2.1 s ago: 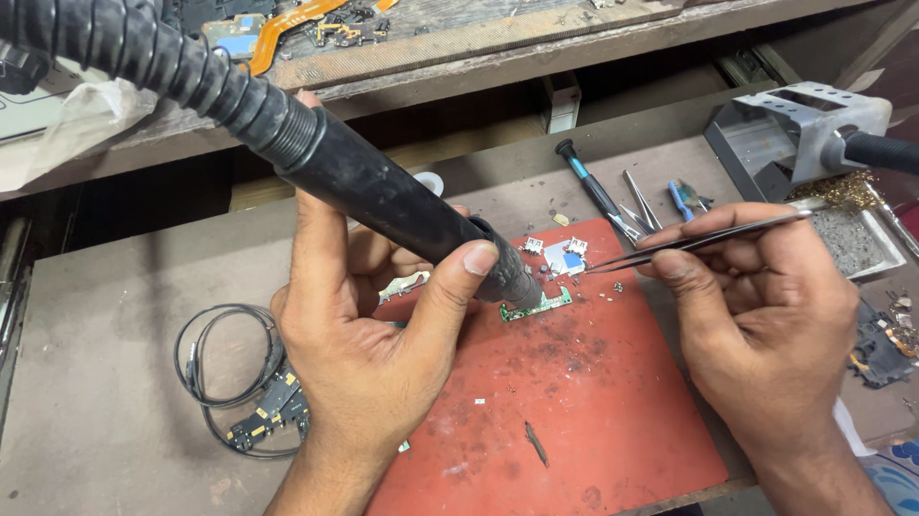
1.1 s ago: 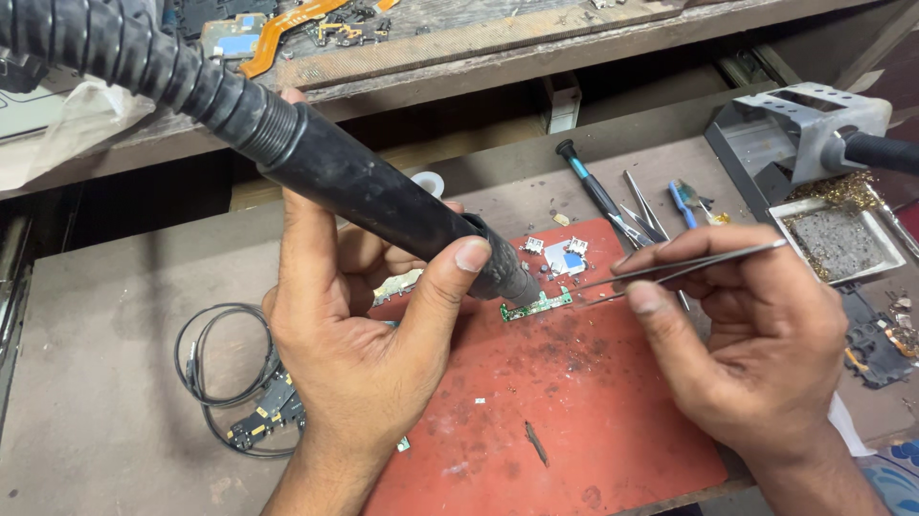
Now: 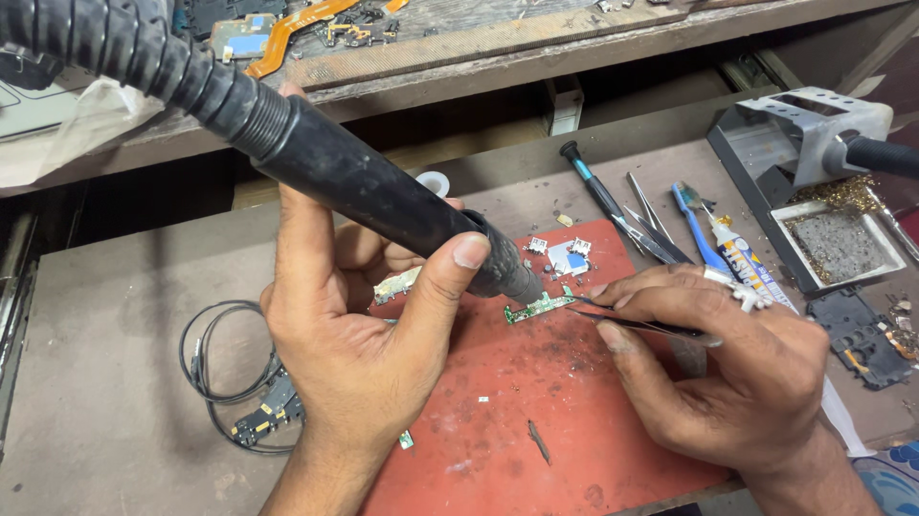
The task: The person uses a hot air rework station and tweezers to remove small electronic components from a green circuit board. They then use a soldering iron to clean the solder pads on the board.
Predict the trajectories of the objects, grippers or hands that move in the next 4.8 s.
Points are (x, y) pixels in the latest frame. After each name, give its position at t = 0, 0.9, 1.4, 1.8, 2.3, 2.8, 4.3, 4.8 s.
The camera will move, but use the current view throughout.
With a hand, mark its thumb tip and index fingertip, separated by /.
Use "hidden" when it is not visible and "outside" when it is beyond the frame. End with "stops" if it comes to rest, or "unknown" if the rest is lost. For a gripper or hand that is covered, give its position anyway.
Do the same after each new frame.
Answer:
black hot air gun: (356, 181) (319, 185) (332, 185) (335, 186) (344, 186) (315, 184) stops
metal tweezers: (643, 322) (692, 269) (675, 254) (672, 253) (672, 249) (679, 259) (615, 303) (614, 307)
left hand: (470, 237)/(324, 116) (446, 225)/(231, 106) (453, 231)/(256, 107) (455, 230)/(261, 109) (459, 234)/(274, 110) (443, 223)/(237, 102) (445, 222)/(243, 103) (443, 225)/(243, 109)
right hand: (612, 316)/(632, 300) (661, 279)/(687, 250) (649, 273)/(668, 238) (647, 268)/(665, 238) (645, 265)/(665, 234) (654, 271)/(680, 241) (594, 323)/(604, 293) (596, 325)/(610, 300)

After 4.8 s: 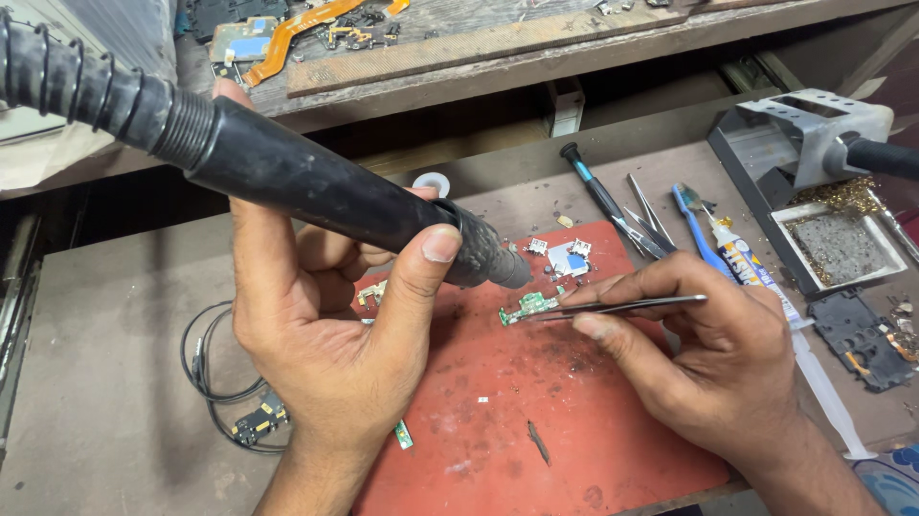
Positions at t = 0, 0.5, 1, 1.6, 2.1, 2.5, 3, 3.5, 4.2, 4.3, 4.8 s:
black hot air gun: (319, 186) (321, 183) (328, 179) (330, 181) (313, 186) (275, 208) (211, 243) (211, 271) (277, 273) (309, 281) (428, 270)
metal tweezers: (612, 308) (713, 255) (715, 242) (661, 252) (577, 248) stops
blue and black soldering iron: (893, 159) (893, 159) (893, 159) (893, 159) (893, 159) (918, 140) (876, 116) outside (896, 210) (897, 217) (913, 221)
left hand: (440, 226)/(240, 112) (442, 225)/(243, 107) (441, 224)/(244, 105) (443, 220)/(240, 97) (435, 221)/(218, 99) (413, 236)/(178, 117) (208, 229)/(215, 206) (198, 233)/(208, 221) (299, 283)/(275, 226) (354, 314)/(312, 242) (508, 268)/(471, 207)
right hand: (596, 326)/(610, 300) (680, 262)/(723, 241) (685, 249)/(720, 227) (650, 246)/(670, 238) (814, 210)/(854, 213) (860, 156)/(881, 142) (798, 99)/(798, 89) (885, 170)/(873, 154) (784, 179)/(799, 160) (783, 182)/(799, 167) (802, 186)/(814, 171)

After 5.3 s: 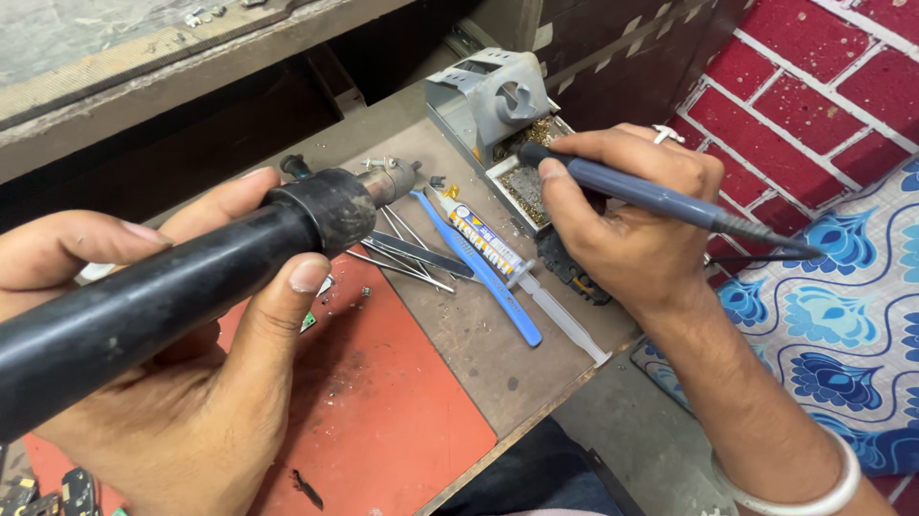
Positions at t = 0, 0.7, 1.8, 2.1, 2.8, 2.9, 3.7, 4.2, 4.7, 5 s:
black hot air gun: (151, 307) (179, 293) (226, 286) (235, 281) (237, 287) (240, 289) (245, 291) (239, 290) (250, 296) (253, 297)
blue and black soldering iron: (615, 183) (637, 189) (673, 217) (680, 218) (680, 203) (680, 218) (679, 205) (674, 209) stops
left hand: (300, 255)/(207, 231) (319, 254)/(249, 237) (352, 254)/(285, 227) (357, 254)/(263, 230) (355, 265)/(248, 237) (357, 262)/(257, 233) (364, 279)/(248, 237) (366, 255)/(249, 243) (371, 261)/(253, 240) (374, 260)/(258, 238)
right hand: (551, 155)/(559, 146) (577, 167)/(581, 146) (611, 184)/(616, 167) (618, 184)/(621, 168) (618, 180)/(625, 161) (618, 181)/(626, 166) (621, 182)/(626, 166) (616, 182)/(621, 168) stops

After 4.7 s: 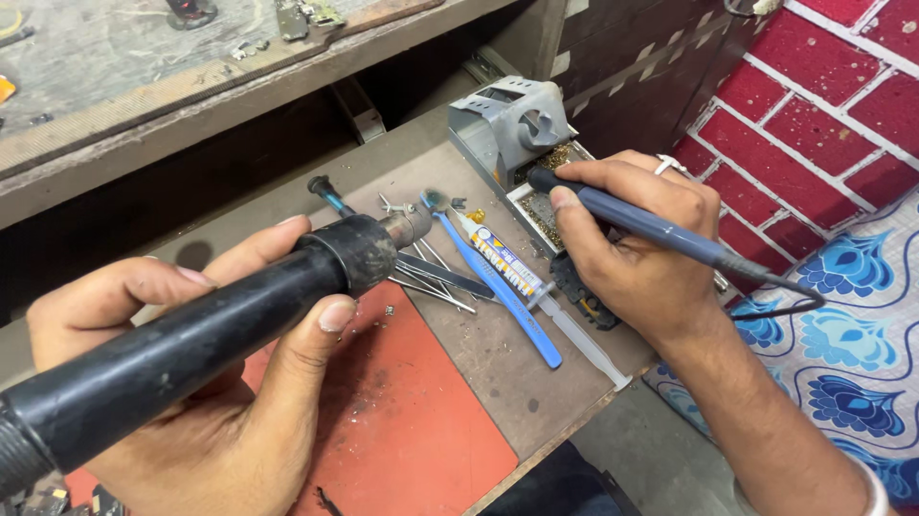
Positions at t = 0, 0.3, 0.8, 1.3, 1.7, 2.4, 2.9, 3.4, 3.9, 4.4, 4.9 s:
black hot air gun: (194, 341) (196, 342) (194, 341) (190, 345) (186, 346) (119, 345) (36, 316) outside outside outside outside
small green notched circuit board: (330, 351) (330, 351) (330, 351) (330, 351) (330, 351) (330, 351) (330, 351) (330, 351) (330, 351) (261, 380) (240, 391)
blue and black soldering iron: (623, 215) (622, 214) (627, 214) (626, 211) (628, 208) (767, 197) (613, 312) (554, 339) (523, 350) (489, 355) (466, 353)
left hand: (326, 289)/(192, 280) (327, 288)/(197, 278) (329, 291)/(197, 283) (330, 295)/(193, 279) (323, 295)/(183, 286) (293, 295)/(135, 288) (194, 315)/(41, 269) (164, 334)/(11, 298) (104, 365)/outside (91, 394)/outside (67, 411)/outside
right hand: (566, 189)/(566, 169) (567, 189)/(566, 170) (567, 189)/(568, 172) (570, 185)/(571, 166) (566, 184)/(567, 166) (763, 182)/(709, 203) (551, 315)/(543, 280) (483, 337)/(482, 309) (452, 347)/(456, 318) (423, 352)/(428, 322) (400, 352)/(407, 322)

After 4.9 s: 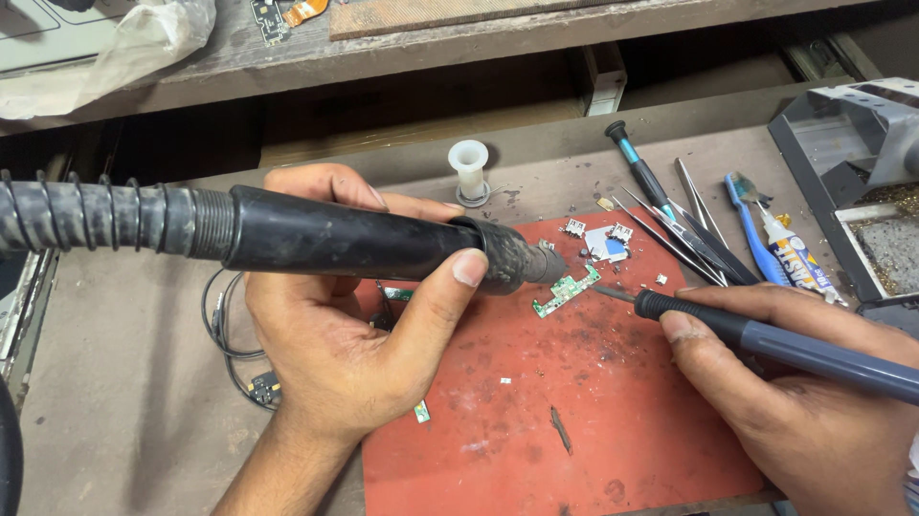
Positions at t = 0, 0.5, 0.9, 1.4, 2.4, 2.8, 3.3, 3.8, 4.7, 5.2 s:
black hot air gun: (347, 241) (324, 253) (322, 259) (325, 262) (323, 261) (322, 263) (306, 266) (290, 259) stops
small green notched circuit board: (566, 291) (544, 295) (538, 298) (540, 303) (543, 306) (544, 307) (538, 305) (534, 290) stops
blue and black soldering iron: (765, 340) (734, 333) (726, 332) (729, 335) (723, 357) (716, 365) (698, 364) (704, 349) (668, 342) (668, 341)
left hand: (462, 253)/(374, 202) (435, 260)/(345, 209) (433, 266)/(345, 220) (435, 269)/(349, 225) (434, 269)/(347, 223) (433, 268)/(344, 222) (423, 267)/(331, 223) (408, 256)/(313, 217) (398, 262)/(305, 217) (395, 259)/(307, 217)
right hand: (676, 313)/(689, 286) (648, 310)/(660, 284) (644, 311)/(654, 285) (647, 314)/(658, 292) (636, 346)/(648, 322) (629, 355)/(641, 333) (618, 354)/(623, 324) (622, 334)/(629, 298) (596, 335)/(605, 309) (597, 334)/(605, 307)

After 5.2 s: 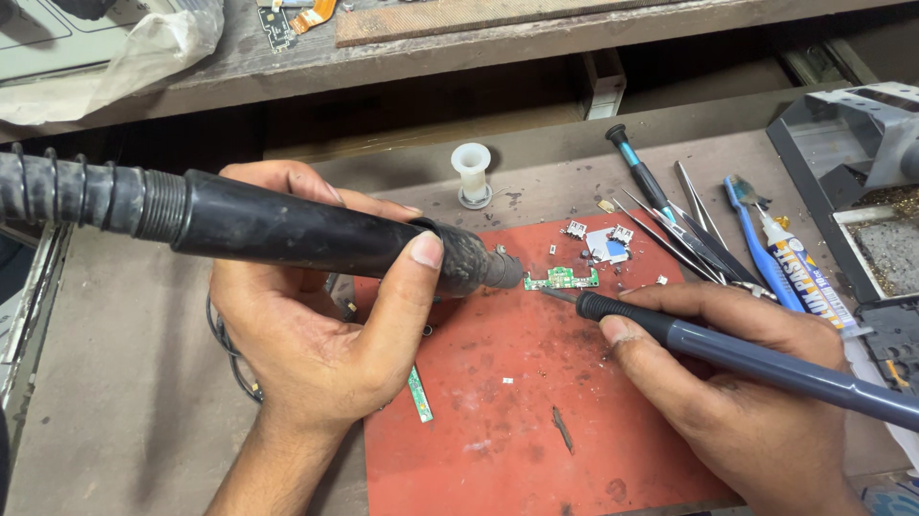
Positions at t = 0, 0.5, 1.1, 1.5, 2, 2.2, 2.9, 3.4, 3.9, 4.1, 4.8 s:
blue and black soldering iron: (698, 341) (697, 341) (702, 340) (705, 336) (706, 338) (708, 336) (713, 338) (727, 346) (724, 347) stops
right hand: (621, 329)/(632, 302) (621, 329)/(635, 301) (624, 324)/(636, 298) (630, 320)/(641, 294) (629, 321)/(642, 294) (630, 318)/(644, 290) (637, 316)/(652, 290) (649, 320)/(659, 299) stops

